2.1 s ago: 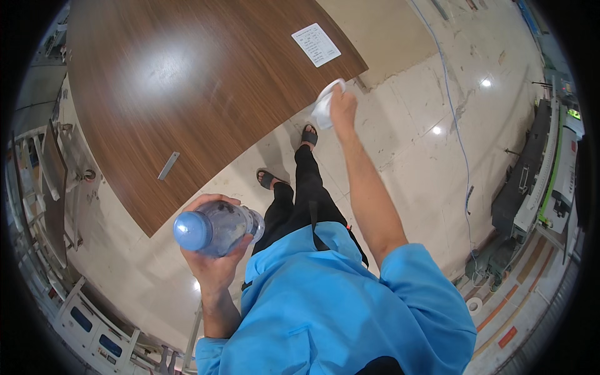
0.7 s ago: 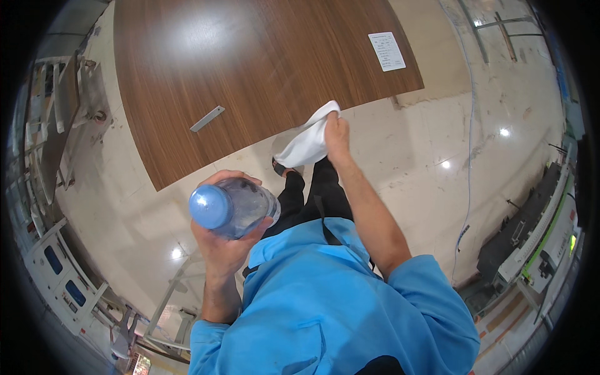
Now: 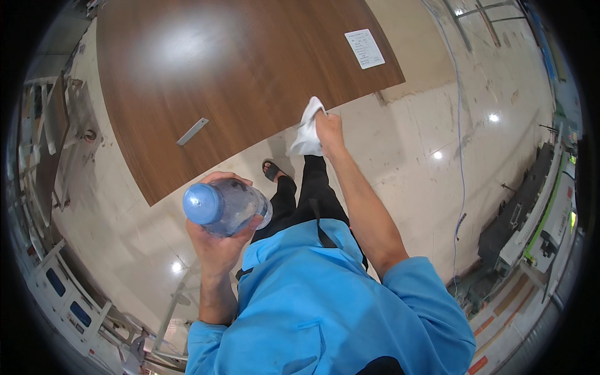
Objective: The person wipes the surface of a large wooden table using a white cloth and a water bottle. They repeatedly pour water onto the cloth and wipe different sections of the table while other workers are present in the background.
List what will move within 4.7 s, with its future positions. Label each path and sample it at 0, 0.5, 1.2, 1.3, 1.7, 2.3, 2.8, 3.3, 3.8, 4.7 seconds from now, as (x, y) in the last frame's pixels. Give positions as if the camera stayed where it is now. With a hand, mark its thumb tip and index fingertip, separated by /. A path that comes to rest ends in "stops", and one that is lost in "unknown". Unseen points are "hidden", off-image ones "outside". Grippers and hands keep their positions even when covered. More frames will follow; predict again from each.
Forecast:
white cloth: (308, 129) (334, 115) (291, 137) (258, 156) (287, 62) (262, 79) (278, 40) (278, 58) (259, 75) (248, 54)
clear plastic bottle with blue cap and dark label: (228, 207) (222, 201) (197, 219) (190, 220) (173, 244) (216, 225) (265, 150) (258, 147) (255, 159) (237, 187)
left hand: (266, 218)/(229, 176) (260, 212)/(217, 172) (238, 226)/(193, 189) (228, 226)/(187, 194) (196, 241)/(163, 226) (237, 213)/(200, 206) (281, 155)/(253, 145) (274, 146)/(252, 137) (271, 153)/(250, 153) (261, 182)/(226, 171)
right hand: (315, 111)/(311, 127) (347, 96)/(348, 105) (293, 110)/(287, 119) (258, 142)/(257, 152) (291, 34)/(300, 29) (276, 93)/(257, 83) (283, 45)/(277, 31) (280, 43)/(272, 47) (271, 73)/(263, 69) (266, 78)/(244, 67)

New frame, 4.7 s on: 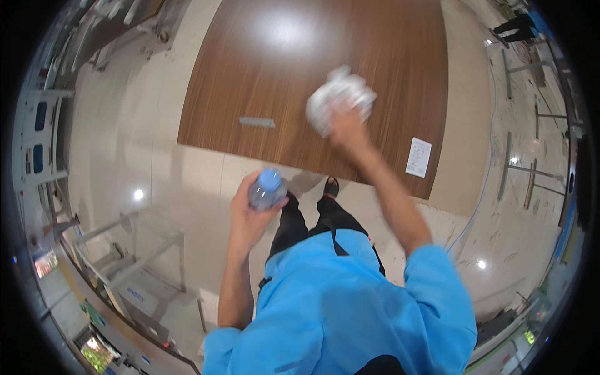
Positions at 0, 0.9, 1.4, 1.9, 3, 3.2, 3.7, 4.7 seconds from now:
white cloth: (339, 98) (348, 99) (293, 68) (279, 37) (228, 67) (205, 98) (208, 86) (219, 67)
clear plastic bottle with blue cap and dark label: (267, 191) (255, 197) (238, 213) (234, 220) (170, 229) (159, 212) (139, 177) (121, 160)
left hand: (286, 201)/(268, 174) (276, 211)/(249, 168) (254, 219)/(223, 189) (251, 223)/(222, 203) (184, 234)/(166, 217) (171, 215)/(157, 199) (148, 177)/(140, 164) (125, 164)/(122, 151)
right hand: (338, 125)/(329, 106) (349, 125)/(341, 113) (317, 76)/(308, 64) (284, 64)/(271, 58) (237, 72)/(226, 66) (216, 116)/(201, 107) (211, 104)/(210, 87) (225, 82)/(222, 70)

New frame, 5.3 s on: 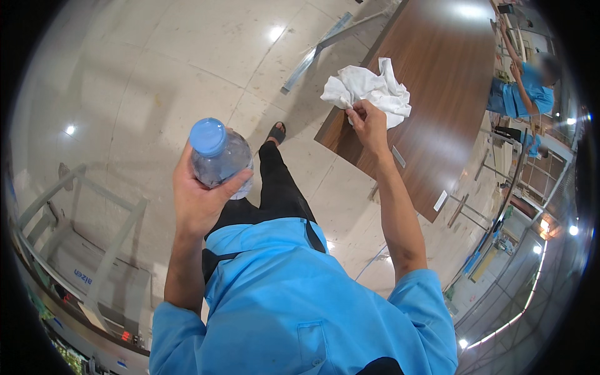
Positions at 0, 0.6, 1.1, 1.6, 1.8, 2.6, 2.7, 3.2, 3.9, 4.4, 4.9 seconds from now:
white cloth: (369, 91) (371, 91) (362, 99) (369, 158) (374, 159) (408, 102) (425, 84) (411, 76) (374, 121) outside (425, 97)
clear plastic bottle with blue cap and dark label: (222, 159) (210, 164) (198, 173) (224, 158) (254, 139) (361, 115) (373, 107) (363, 57) outside outside outside
left hand: (249, 174)/(224, 133) (241, 179)/(215, 135) (227, 188)/(200, 140) (247, 171)/(226, 118) (272, 154)/(260, 101) (379, 138)/(366, 93) (394, 131)/(376, 78) (383, 88)/(368, 37) outside outside outside
right hand: (347, 110)/(353, 108) (350, 103)/(355, 103) (361, 119)/(375, 108) (368, 178)/(376, 173) (388, 175)/(395, 175) (403, 103)/(414, 93) (418, 88)/(423, 82) (411, 76)/(419, 73) (375, 118)/(391, 118) outside (423, 86)/(431, 100)

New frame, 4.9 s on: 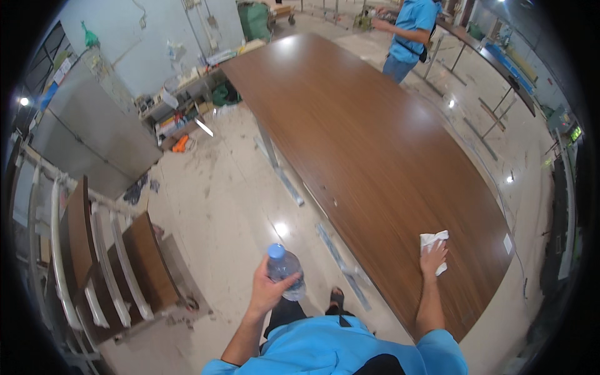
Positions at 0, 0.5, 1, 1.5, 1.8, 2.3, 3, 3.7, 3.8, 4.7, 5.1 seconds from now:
white cloth: (434, 248) (392, 252) (397, 174) (303, 138) (365, 176) (288, 115) (295, 121) (329, 137) (328, 136) (331, 143) (354, 155)
clear plastic bottle with blue cap and dark label: (285, 272) (241, 190) (237, 134) (243, 98) (233, 88) (217, 82) (216, 72) (176, 56) (170, 55) (145, 57) (135, 63)
left hand: (299, 276)/(288, 255) (259, 202)/(254, 184) (250, 147)/(246, 134) (255, 109)/(252, 101) (243, 97)/(244, 91) (226, 89)/(229, 85) (224, 79)/(225, 74) (176, 49)/(183, 49) (169, 47)/(176, 48) (142, 47)/(147, 49) (126, 56)/(134, 54)
right hand: (425, 247)/(437, 239) (383, 252)/(400, 245) (389, 173)/(403, 166) (299, 145)/(301, 132) (358, 176)/(371, 170) (285, 121)/(291, 109) (296, 126)/(298, 116) (335, 129)/(335, 127) (334, 128)/(333, 126) (334, 136)/(341, 132) (350, 160)/(359, 155)

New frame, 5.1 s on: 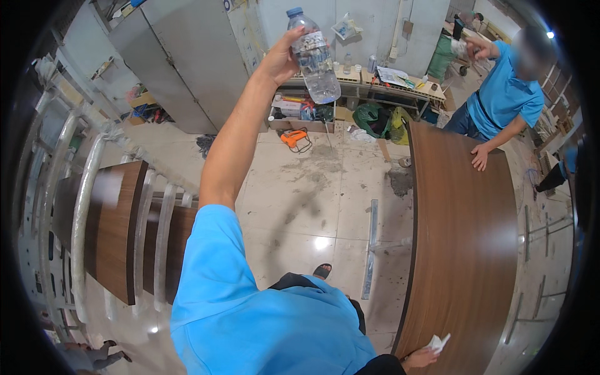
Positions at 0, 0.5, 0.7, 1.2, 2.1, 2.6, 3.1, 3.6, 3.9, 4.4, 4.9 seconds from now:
white cloth: (437, 344) (443, 255) (443, 227) (455, 232) (450, 208) (450, 211) (450, 202) (425, 189) (445, 173) (432, 182) (460, 214)
clear plastic bottle with blue cap and dark label: (314, 58) (273, 77) (258, 100) (294, 81) (357, 62) (370, 66) stops
clear plastic bottle with blue cap and pale label: (347, 62) (347, 62) (347, 62) (347, 62) (347, 62) (347, 62) (347, 62) (344, 67) (344, 65) (400, 82) (472, 152)
left hand: (300, 26)/(317, 31) (254, 54)/(264, 53) (249, 85)/(246, 82) (295, 82)/(285, 81) (362, 68)/(355, 64) (374, 73)/(367, 68) (358, 79)/(349, 73) (345, 65)/(339, 61) (344, 64)/(338, 59) (393, 84)/(397, 78) (449, 161)/(466, 163)
right hand: (431, 346)/(439, 346) (439, 265)/(449, 260) (443, 239)/(451, 231) (449, 236)/(459, 233) (445, 205)/(452, 212) (444, 211)/(450, 215) (440, 201)/(443, 208) (424, 191)/(433, 191) (437, 170)/(440, 173) (432, 191)/(439, 188) (463, 222)/(468, 225)

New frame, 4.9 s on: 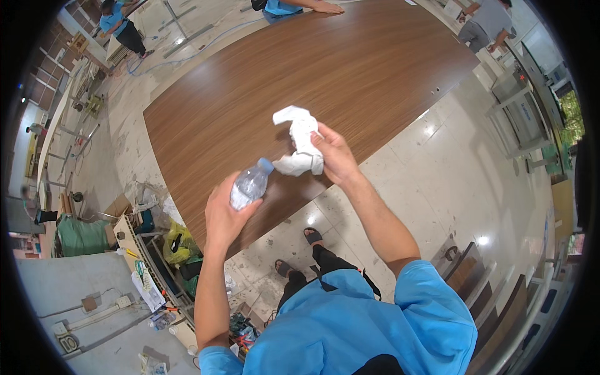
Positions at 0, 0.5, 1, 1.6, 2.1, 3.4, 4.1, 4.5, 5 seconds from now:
white cloth: (301, 142) (297, 156) (328, 167) (317, 132) (306, 185) (245, 221) (321, 74) (242, 89) (272, 61)
clear plastic bottle with blue cap and pale label: (249, 185) (253, 185) (251, 196) (209, 247) (201, 247) (127, 284) (164, 239) (178, 203) (186, 184)
left hand: (257, 204)/(240, 176) (265, 191)/(257, 163) (262, 215)/(244, 188) (216, 258)/(188, 236) (203, 257)/(177, 237) (129, 280)/(129, 271) (164, 257)/(161, 242) (172, 221)/(166, 208) (187, 199)/(173, 198)
right hand: (313, 135)/(305, 124) (309, 144)/(298, 135) (334, 149)/(331, 138) (339, 124)/(343, 118) (341, 151)/(346, 140) (260, 207)/(254, 195) (293, 94)/(296, 86) (253, 100)/(254, 93) (279, 72)/(280, 65)

